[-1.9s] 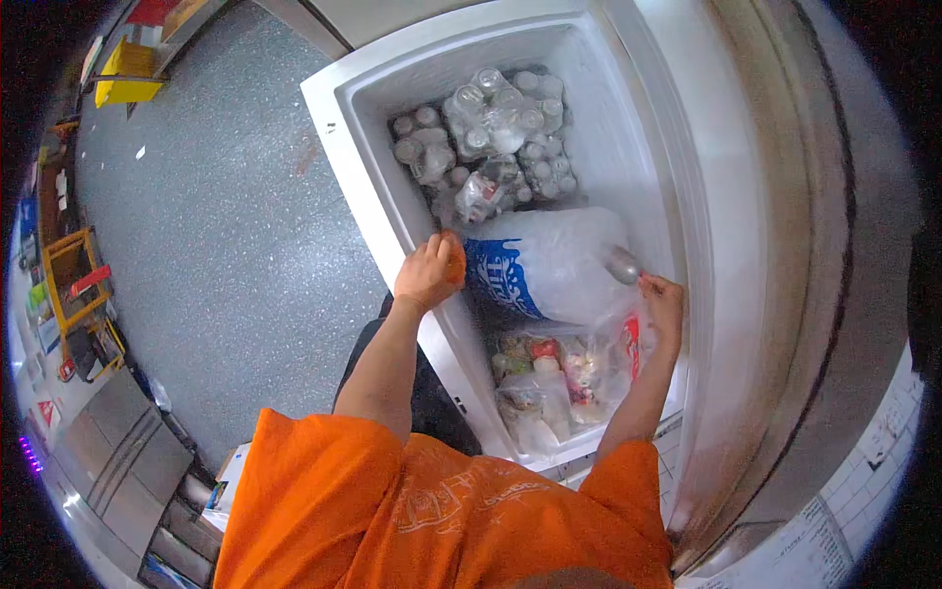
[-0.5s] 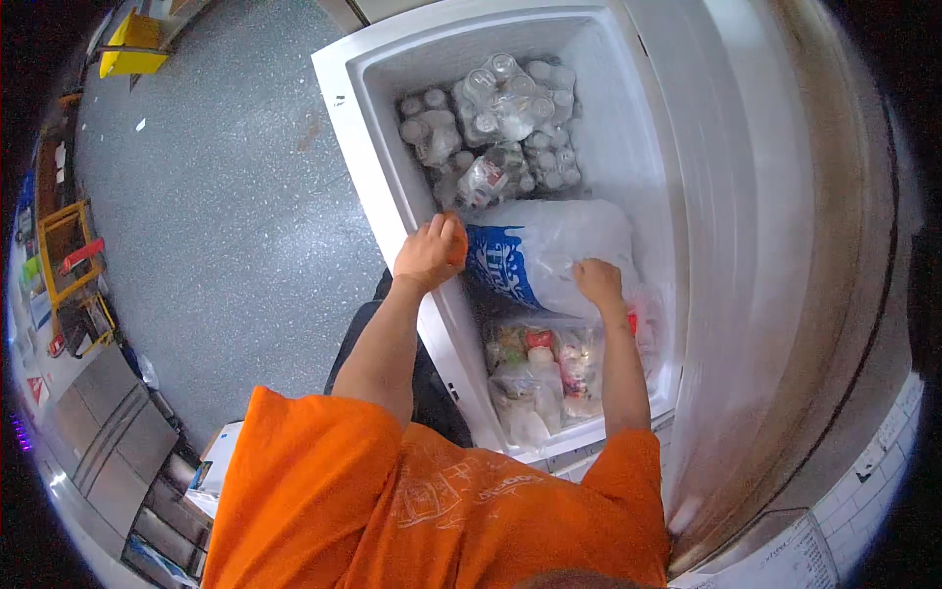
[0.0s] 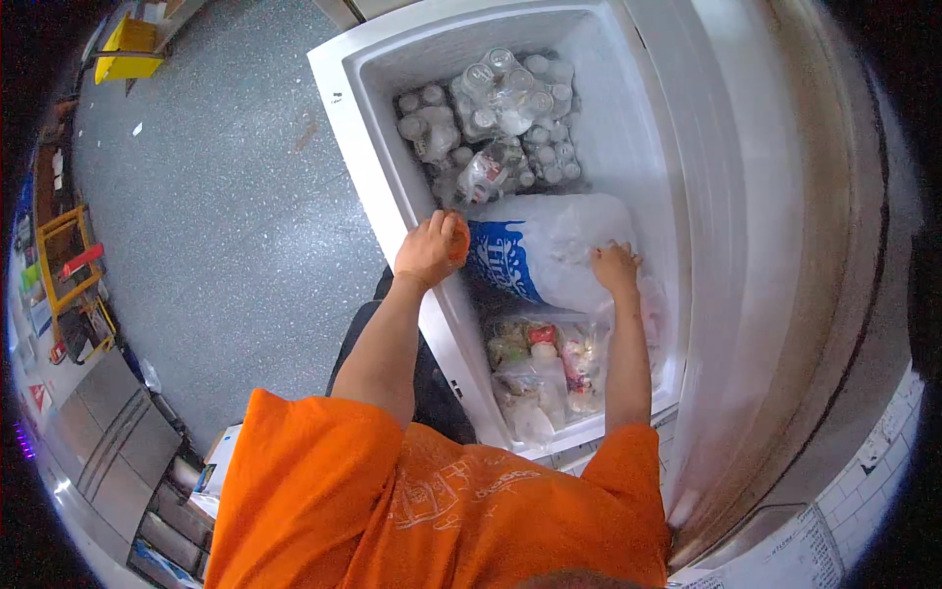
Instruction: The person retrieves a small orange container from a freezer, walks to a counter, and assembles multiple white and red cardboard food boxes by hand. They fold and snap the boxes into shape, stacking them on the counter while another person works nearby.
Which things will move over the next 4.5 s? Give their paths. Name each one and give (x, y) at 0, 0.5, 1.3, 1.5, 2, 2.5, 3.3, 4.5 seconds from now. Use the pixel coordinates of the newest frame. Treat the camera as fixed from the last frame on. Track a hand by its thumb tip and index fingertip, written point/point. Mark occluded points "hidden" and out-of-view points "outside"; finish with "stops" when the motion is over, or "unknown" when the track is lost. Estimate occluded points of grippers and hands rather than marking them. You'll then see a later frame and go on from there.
metal ice scoop: (605, 255) (610, 254) (481, 255) (486, 250) (554, 263) (569, 257) (576, 264) (576, 263)
right hand: (595, 251)/(605, 249) (626, 260)/(635, 271) (505, 274)/(506, 266) (515, 276)/(518, 266) (577, 270)/(574, 264) (572, 259)/(575, 254) (596, 270)/(598, 269) (595, 255)/(606, 253)

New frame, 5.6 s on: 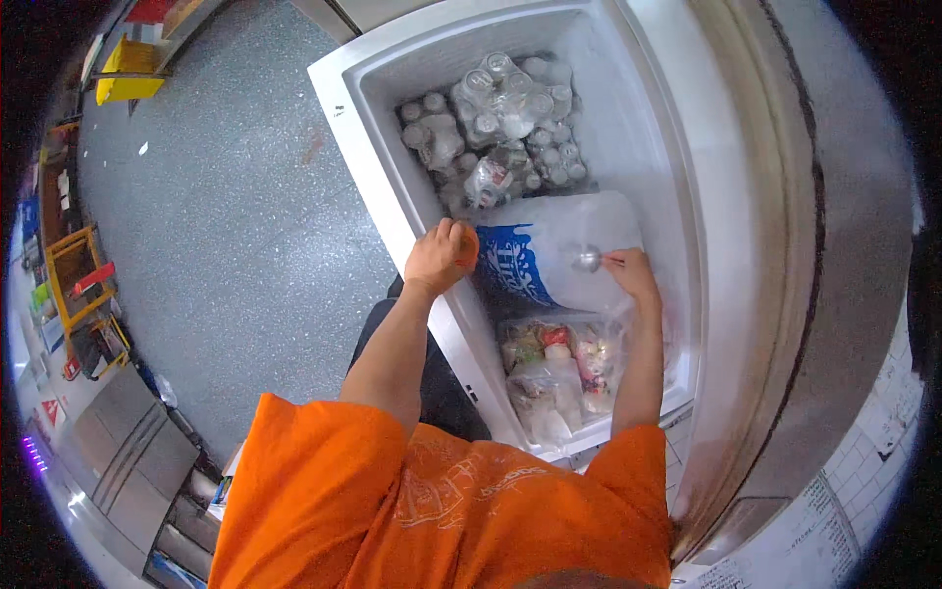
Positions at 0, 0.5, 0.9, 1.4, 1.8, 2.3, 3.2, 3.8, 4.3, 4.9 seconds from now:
metal ice scoop: (589, 259) (585, 270) (590, 264) (595, 256) (600, 250) (490, 252) (632, 268) (606, 253) (622, 251) (607, 250)
right hand: (603, 261)/(604, 257) (583, 267)/(589, 264) (574, 261)/(581, 259) (582, 263)/(587, 263) (621, 245)/(628, 253) (525, 254)/(527, 255) (643, 281)/(646, 282) (620, 254)/(623, 251) (639, 261)/(644, 265) (647, 242)/(640, 250)

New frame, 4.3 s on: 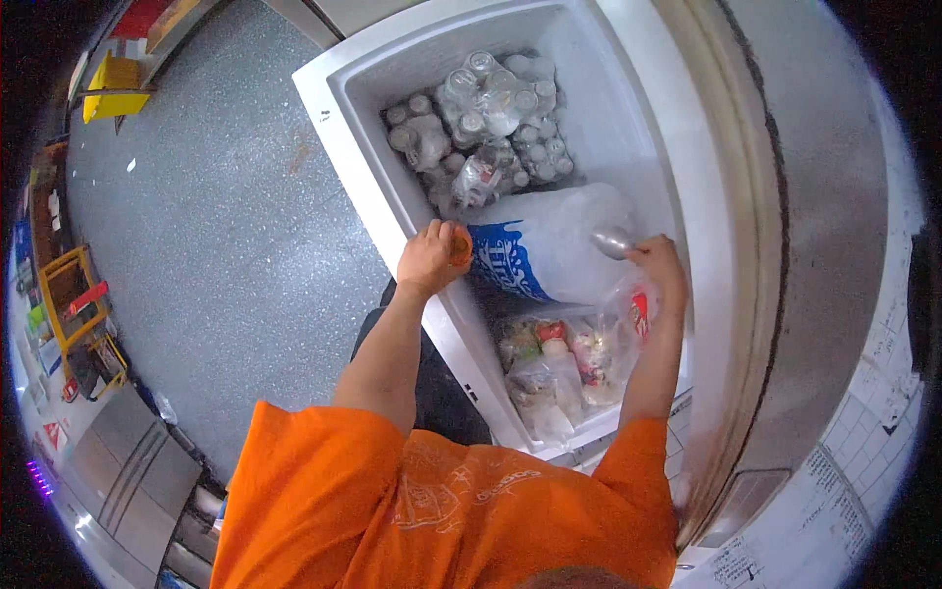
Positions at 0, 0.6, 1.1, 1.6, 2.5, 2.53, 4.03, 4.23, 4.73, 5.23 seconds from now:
metal ice scoop: (614, 243) (599, 242) (595, 195) (571, 186) (547, 201) (543, 200) (553, 206) (604, 219) (598, 238) (593, 246)
right hand: (632, 252)/(637, 256) (639, 232)/(632, 240) (635, 168)/(620, 192) (597, 155)/(590, 176) (539, 161)/(542, 161) (537, 159)/(539, 160) (541, 190)/(541, 196) (629, 192)/(624, 195) (629, 212)/(624, 218) (635, 219)/(630, 230)

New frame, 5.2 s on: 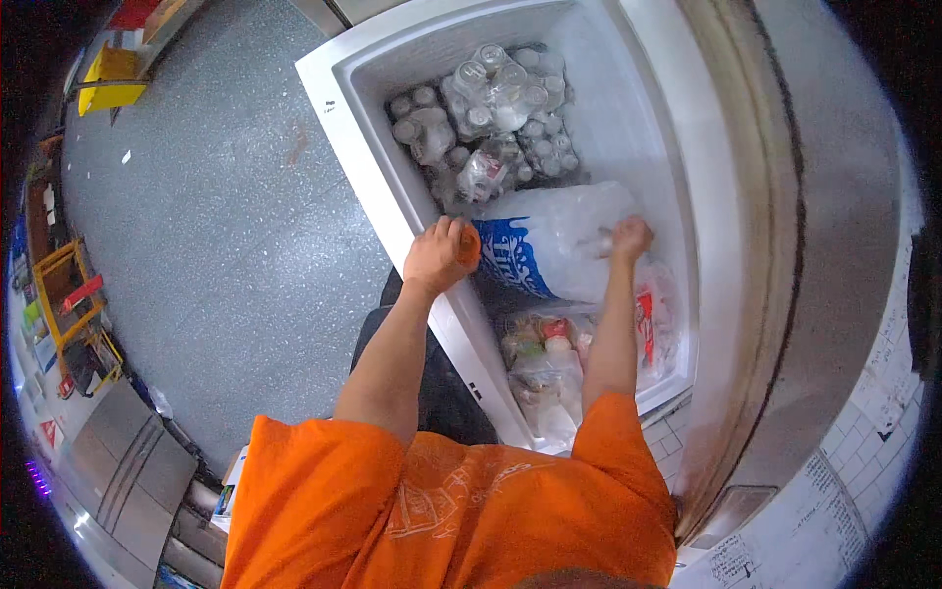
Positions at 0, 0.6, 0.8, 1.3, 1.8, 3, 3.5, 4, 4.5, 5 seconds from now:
metal ice scoop: (598, 243) (634, 193) (605, 195) (583, 191) (605, 174) (566, 259) (594, 249) (595, 229) (535, 217) (532, 242)
right hand: (639, 217)/(635, 228) (675, 180)/(665, 194) (636, 179)/(634, 198) (612, 148)/(614, 169) (618, 153)/(613, 164) (588, 208)/(585, 217) (614, 189)/(621, 203) (631, 174)/(637, 191) (598, 167)/(600, 188) (576, 249)/(559, 258)

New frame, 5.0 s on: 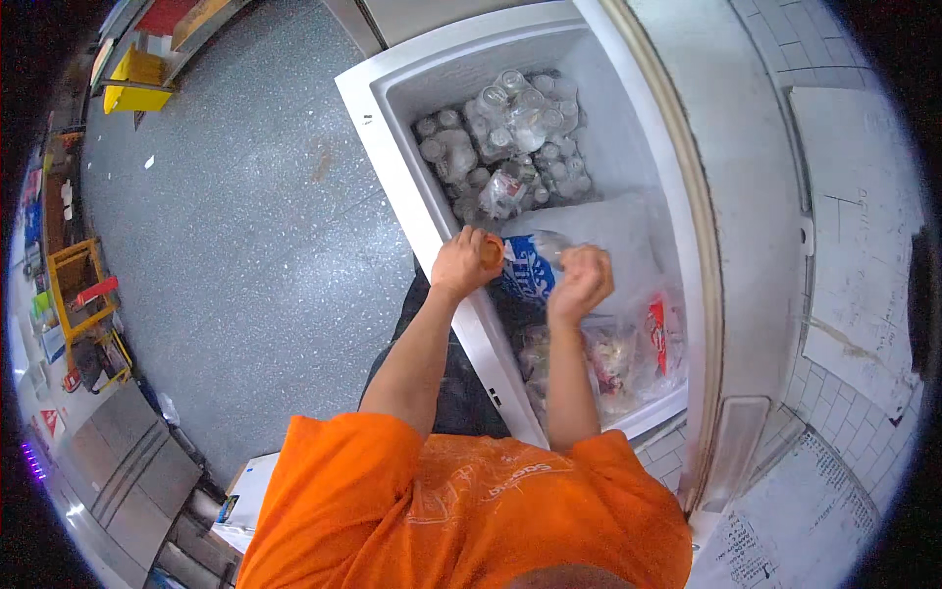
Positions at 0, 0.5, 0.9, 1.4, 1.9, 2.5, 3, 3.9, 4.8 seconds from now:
orange plastic bottle: (490, 255) (474, 254) (333, 281) (206, 294) (158, 261) (128, 236) (78, 203) (77, 140) hidden
metal ice scoop: (552, 247) (617, 248) hidden hidden hidden hidden hidden hidden hidden
chest freezer lid: (743, 258) (743, 258) (343, 122) (155, 122) (155, 122) (155, 122) hidden hidden hidden
left hand: (500, 266)/(485, 237) (480, 274)/(455, 240) (302, 307)/(274, 287) (167, 305)/(161, 319) (162, 297)/(166, 302) (104, 224)/(106, 229) (65, 193)/(63, 203) (67, 132)/(65, 136) unknown
right hand: (592, 253)/(577, 262) (638, 221)/(641, 224) (303, 309)/(306, 310) (409, 177)/(414, 173) (190, 142)/(194, 136) (137, 126)/(144, 123) (122, 114)/(127, 112) (103, 77)/(107, 75) unknown

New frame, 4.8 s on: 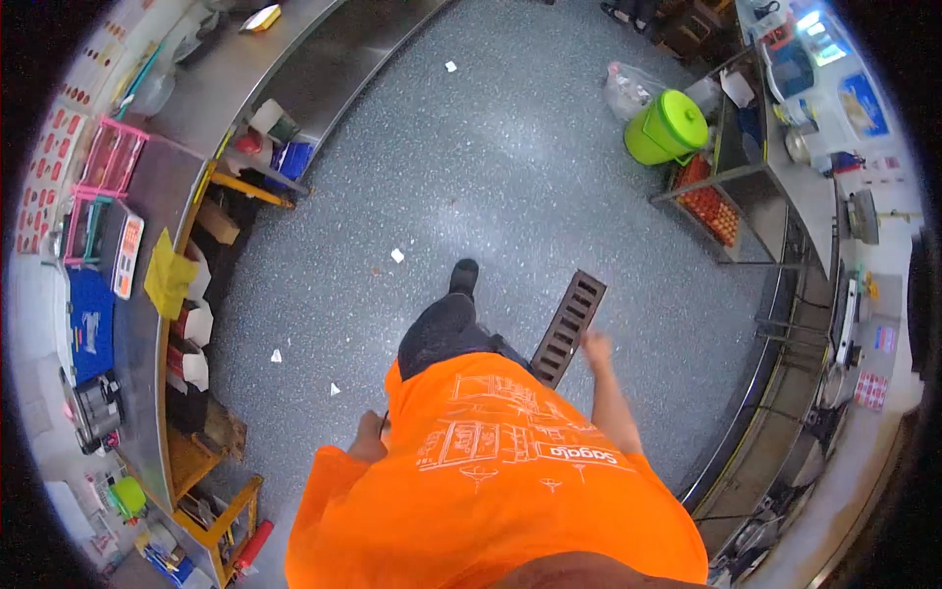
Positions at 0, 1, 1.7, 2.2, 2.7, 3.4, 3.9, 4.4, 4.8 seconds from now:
left hand: (394, 421)/(377, 419) (482, 69)/(468, 74) outside outside outside outside outside outside outside
right hand: (586, 324)/(583, 339) (609, 7)/(608, 13) outside outside outside outside outside outside outside

